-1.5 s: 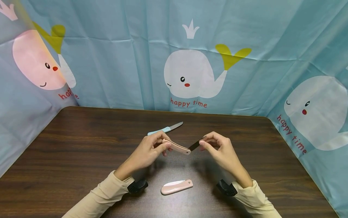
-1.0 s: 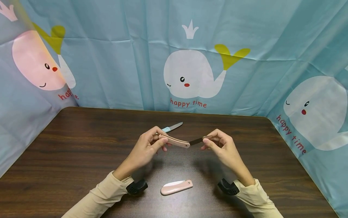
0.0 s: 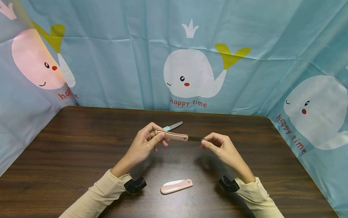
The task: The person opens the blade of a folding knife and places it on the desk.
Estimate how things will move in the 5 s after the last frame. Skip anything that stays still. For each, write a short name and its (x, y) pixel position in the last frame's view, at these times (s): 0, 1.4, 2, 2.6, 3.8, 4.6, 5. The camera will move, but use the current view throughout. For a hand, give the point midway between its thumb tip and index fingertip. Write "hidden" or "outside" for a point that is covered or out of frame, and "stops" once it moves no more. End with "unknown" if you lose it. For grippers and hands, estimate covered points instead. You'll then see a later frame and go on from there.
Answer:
left hand: (160, 135) (164, 139) (164, 145) (164, 143) (165, 141) (163, 155) (165, 165)
right hand: (199, 145) (203, 138) (202, 137) (197, 127) (191, 126) (190, 147) (188, 162)

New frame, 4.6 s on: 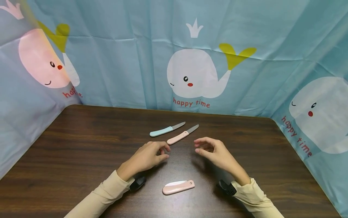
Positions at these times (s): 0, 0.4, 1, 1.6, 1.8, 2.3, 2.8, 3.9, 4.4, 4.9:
pink folding knife: (181, 187) (181, 187) (182, 187) (182, 188) (182, 183) (185, 167) (185, 167) (188, 173) (189, 171) (189, 174)
left hand: (166, 155) (167, 166) (167, 186) (165, 191) (168, 186) (172, 166) (174, 167) (176, 175) (175, 173) (178, 177)
right hand: (192, 148) (190, 162) (186, 182) (185, 190) (185, 185) (188, 173) (187, 170) (187, 169) (191, 164) (189, 167)

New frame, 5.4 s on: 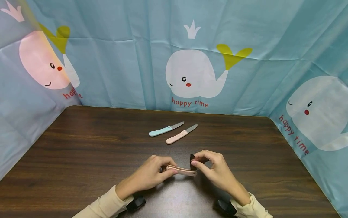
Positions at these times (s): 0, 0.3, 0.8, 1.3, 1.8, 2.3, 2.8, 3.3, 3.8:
pink folding knife: (185, 171) (183, 167) (180, 158) (180, 152) (181, 151) (183, 155) (187, 156) (189, 147) (190, 142)
left hand: (175, 174) (172, 169) (168, 159) (166, 154) (167, 154) (170, 162) (170, 166) (174, 157) (176, 149)
right hand: (189, 163) (194, 159) (200, 156) (204, 156) (202, 155) (204, 153) (203, 145) (204, 134) (205, 131)

